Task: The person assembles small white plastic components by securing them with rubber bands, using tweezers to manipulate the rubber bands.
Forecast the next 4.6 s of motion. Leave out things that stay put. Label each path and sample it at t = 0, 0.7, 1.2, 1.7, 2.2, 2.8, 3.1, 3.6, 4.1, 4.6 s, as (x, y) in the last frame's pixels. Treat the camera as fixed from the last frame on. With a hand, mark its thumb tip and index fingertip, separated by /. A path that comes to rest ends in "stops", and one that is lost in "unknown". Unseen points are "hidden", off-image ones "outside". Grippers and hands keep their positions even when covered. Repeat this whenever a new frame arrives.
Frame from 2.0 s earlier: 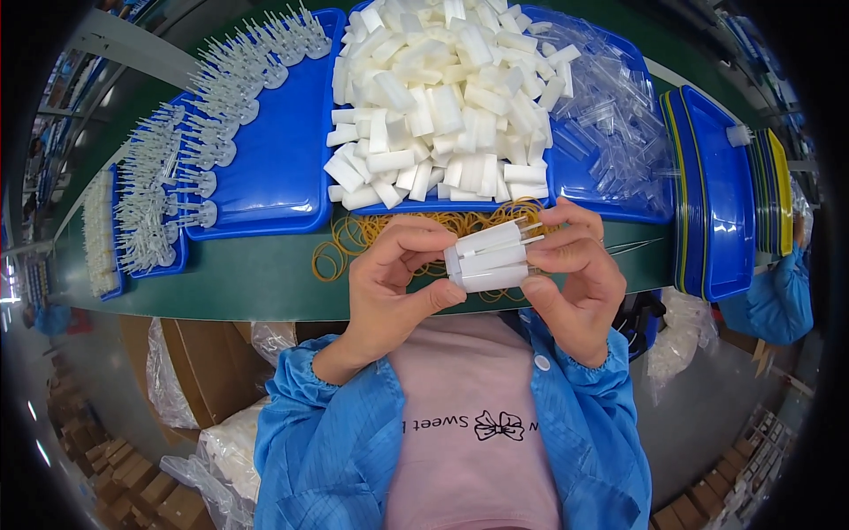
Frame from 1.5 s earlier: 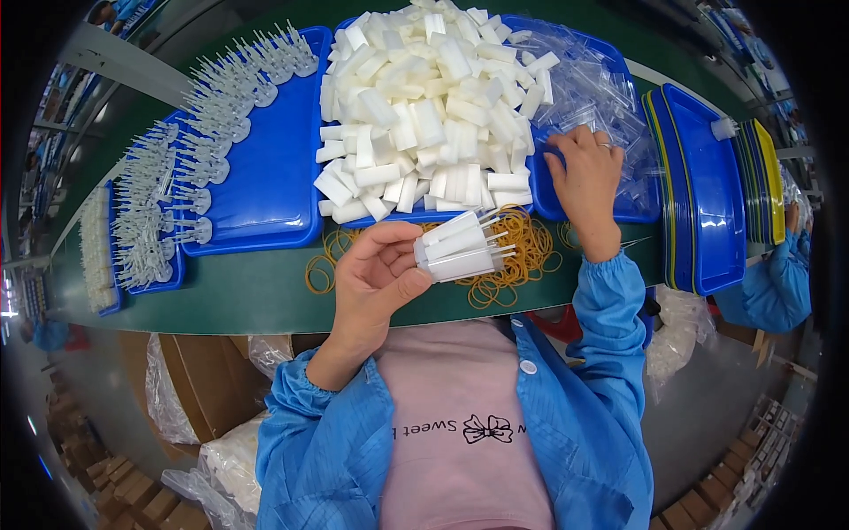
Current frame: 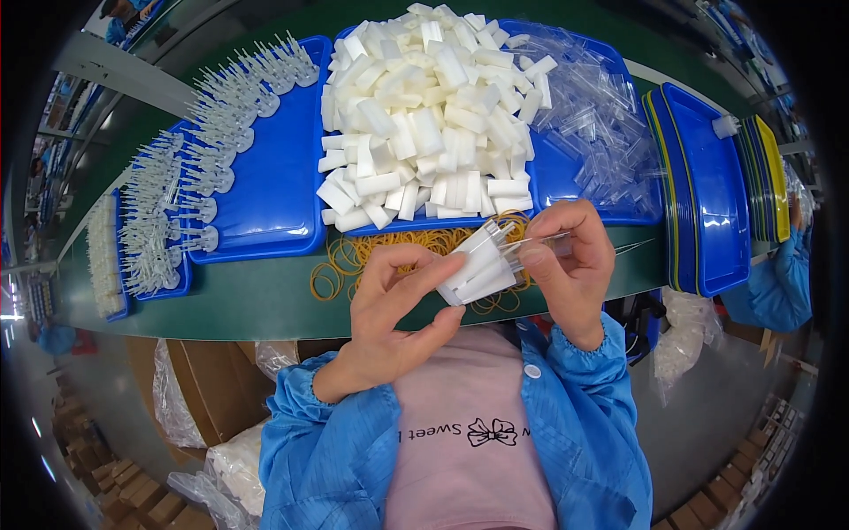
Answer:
white pronged plastic assembly: (475, 268) (483, 257) (472, 230) (471, 253) (482, 249) (480, 261) (462, 284) (420, 279) stops
clear plastic cover piece: (543, 246) (532, 247) (536, 215) (495, 248) (488, 251) hidden hidden hidden hidden hidden
yellow rubber band: hidden hidden hidden hidden hidden hidden hidden (576, 239) (576, 239) (593, 243)
left hand: (452, 308)/(458, 257) (450, 295)/(479, 259) (451, 266)/(441, 211) (451, 288)/(438, 239) (460, 293)/(443, 242) (468, 275)/(486, 211) (495, 305)/(513, 238) (447, 295)/(453, 254) (446, 299)/(452, 261) (445, 300)/(449, 264)
right hand: (520, 249)/(537, 230) (519, 245)/(537, 221) (551, 212)/(541, 186) (523, 253)/(537, 232) (480, 303)/(527, 206) (470, 286)/(493, 225) (463, 325)/(460, 247) (600, 243)/(605, 242) (591, 233)/(593, 232) (612, 238)/(611, 240)

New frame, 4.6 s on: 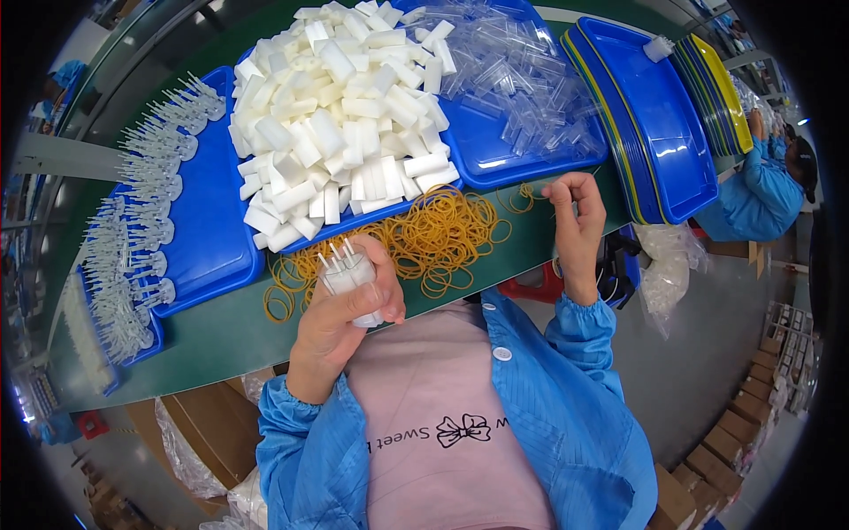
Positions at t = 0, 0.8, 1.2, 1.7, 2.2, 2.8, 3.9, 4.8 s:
white pronged plastic assembly: (350, 282) (466, 307) (397, 288) (356, 269) (397, 271) (312, 252) (293, 272) (394, 286)
yellow rubber band: (535, 193) hidden hidden (423, 238) (401, 258) (306, 241) (287, 270) (393, 294)
metal tweezers: (582, 186) (582, 186) (582, 186) (582, 186) (582, 186) hidden (625, 227) (521, 196)
left hand: (374, 292)/(376, 254) (473, 341)/(477, 297) (437, 342)/(439, 286) (396, 281)/(373, 234) (414, 289)/(375, 192) (259, 245)/(324, 193) (237, 267)/(306, 224) (356, 273)/(401, 233)
right hand: (555, 183)/(554, 186) (509, 237)/(491, 177) (454, 357)/(414, 358) (460, 263)/(436, 190) (419, 286)/(398, 234) (597, 218)/(574, 181) (634, 229)/(626, 217) (473, 228)/(472, 195)

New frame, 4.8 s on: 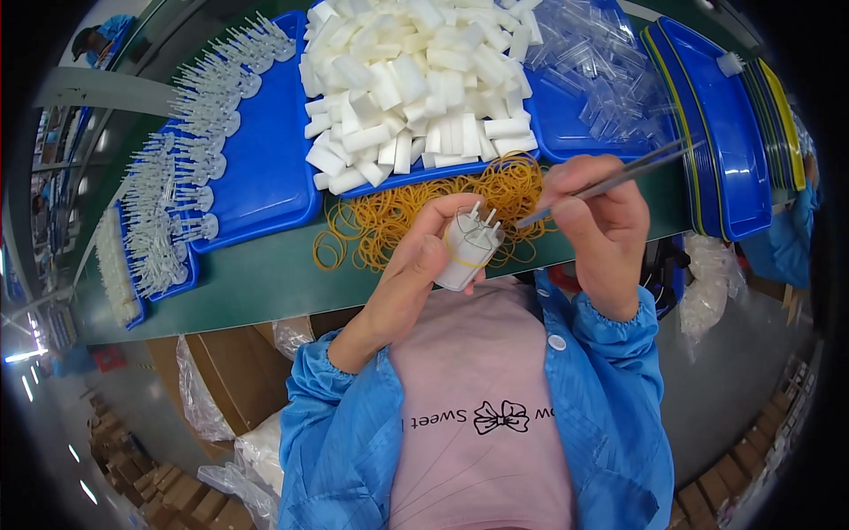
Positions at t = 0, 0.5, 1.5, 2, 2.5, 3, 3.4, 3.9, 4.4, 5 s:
metal tweezers: (610, 182) (551, 180) (553, 168) (576, 172) (556, 183) (575, 178) (556, 171) (566, 168) (564, 183) (558, 168)
left hand: (432, 229)/(477, 199) (473, 260)/(478, 204) (455, 258)/(466, 199) (476, 269)/(466, 197) (482, 268)/(461, 195) (457, 249)/(467, 197) (450, 234)/(482, 204) (456, 244)/(497, 222) (461, 234)/(493, 214) (448, 224)/(495, 209)
right hand: (558, 204)/(561, 171) (512, 216)/(507, 199) (518, 208)/(513, 196) (528, 209)/(527, 190) (501, 221)/(506, 208) (536, 212)/(537, 193) (519, 215)/(514, 204) (525, 212)/(523, 194) (511, 219)/(507, 217) (520, 214)/(516, 206)

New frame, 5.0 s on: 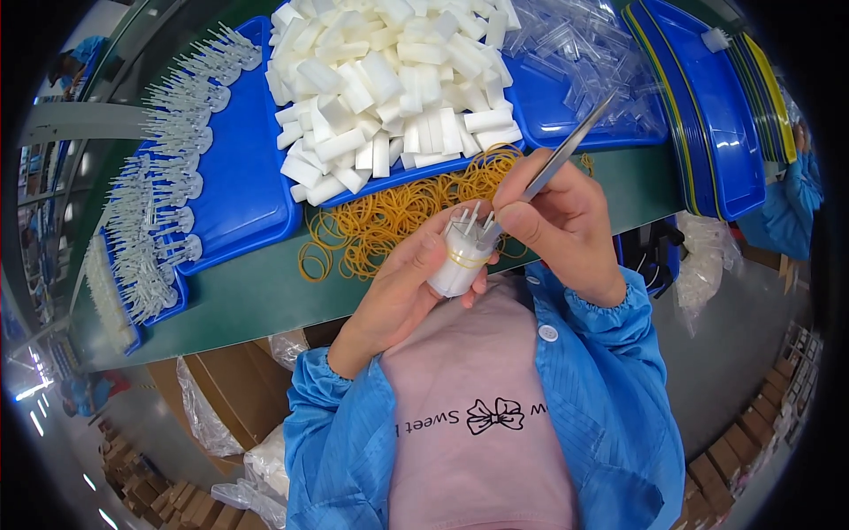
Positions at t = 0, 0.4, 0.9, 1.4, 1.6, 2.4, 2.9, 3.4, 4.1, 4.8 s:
white pronged plastic assembly: (460, 257) (454, 257) (452, 260) (452, 258) (463, 258) (459, 256) (458, 260) (466, 256) (482, 263) (478, 243)
yellow rubber band: (460, 258) (454, 258) (452, 262) (450, 260) (462, 258) (461, 252) (459, 258) (468, 249) (483, 269) (481, 246)
metal tweezers: (549, 168) (570, 163) (547, 161) (564, 188) (588, 173) (570, 192) (591, 173) (688, 203) (571, 177) (657, 192)
left hand: (432, 229)/(482, 205) (421, 219)/(480, 212) (421, 217)/(482, 224) (419, 216)/(480, 224) (427, 211)/(492, 222) (420, 216)/(486, 236) (422, 212)/(501, 229) (430, 207)/(501, 216) (472, 251)/(501, 216) (462, 228)/(496, 201)
right hand: (509, 214)/(504, 204) (528, 203)/(524, 183) (512, 204)/(505, 187) (495, 230)/(492, 214) (542, 202)/(539, 183) (501, 227)/(498, 216) (541, 201)/(545, 189) (666, 188)/(658, 172) (549, 202)/(523, 207) (659, 176)/(654, 157)

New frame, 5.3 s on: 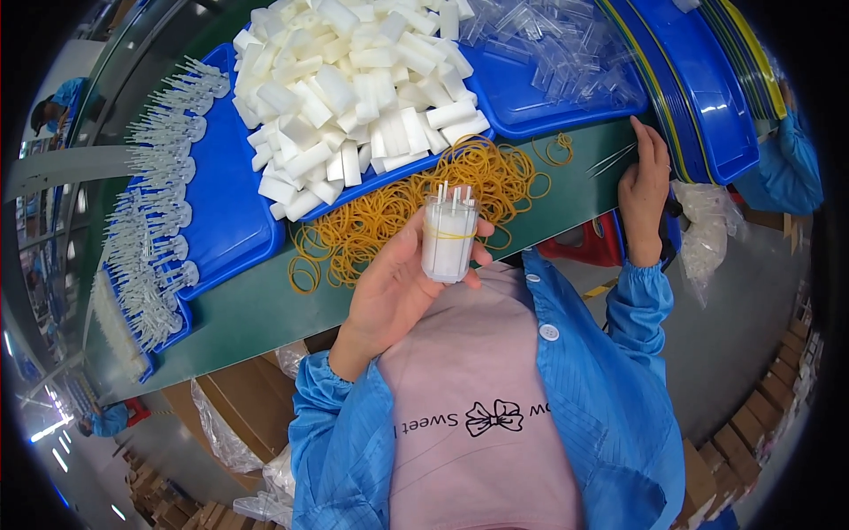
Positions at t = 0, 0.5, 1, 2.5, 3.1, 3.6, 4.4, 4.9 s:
white pronged plastic assembly: (448, 238) (451, 238) (437, 233) (443, 220) (433, 237) (431, 236) (444, 227) (442, 220)
yellow rubber band: (450, 235) (450, 236) (441, 224) (451, 221) (433, 230) (423, 234) (441, 222) (440, 212)
left hand: (413, 222)/(463, 191) (436, 243)/(453, 186) (403, 207)/(455, 192) (421, 214)/(472, 189) (410, 207)/(453, 166) (461, 236)/(456, 173) (412, 246)/(467, 200) (408, 239)/(464, 199)
right hand: (642, 159)/(635, 120) (460, 289)/(443, 203) (443, 272)/(416, 193) (445, 256)/(438, 181) (443, 268)/(425, 200) (445, 269)/(418, 208) (452, 267)/(443, 178) (454, 273)/(446, 176)

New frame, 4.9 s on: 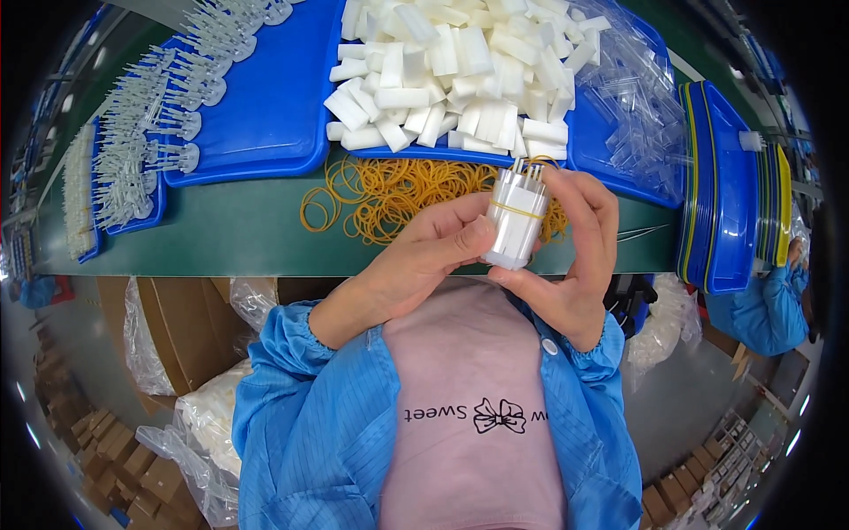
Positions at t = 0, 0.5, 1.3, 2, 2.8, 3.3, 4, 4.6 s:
white pronged plastic assembly: (515, 219) (521, 228) (516, 214) (517, 218) (511, 233) (511, 230) (566, 229) (747, 141)
yellow rubber band: (516, 211) (525, 220) (519, 209) (519, 213) (515, 224) (515, 223) (571, 230) hidden
left hand: (500, 222)/(526, 209) (489, 200)/(535, 215) (497, 207)/(529, 204) (493, 204)/(522, 193) (481, 199)/(526, 198) (475, 185)/(524, 199) (505, 252)/(506, 170) (343, 179)/(364, 167)
right hand: (494, 271)/(545, 184) (498, 274)/(555, 192) (489, 265)/(541, 178) (499, 253)/(547, 177) (491, 266)/(536, 192) (492, 273)/(542, 197) (562, 264)/(589, 197) (750, 133)/(758, 137)

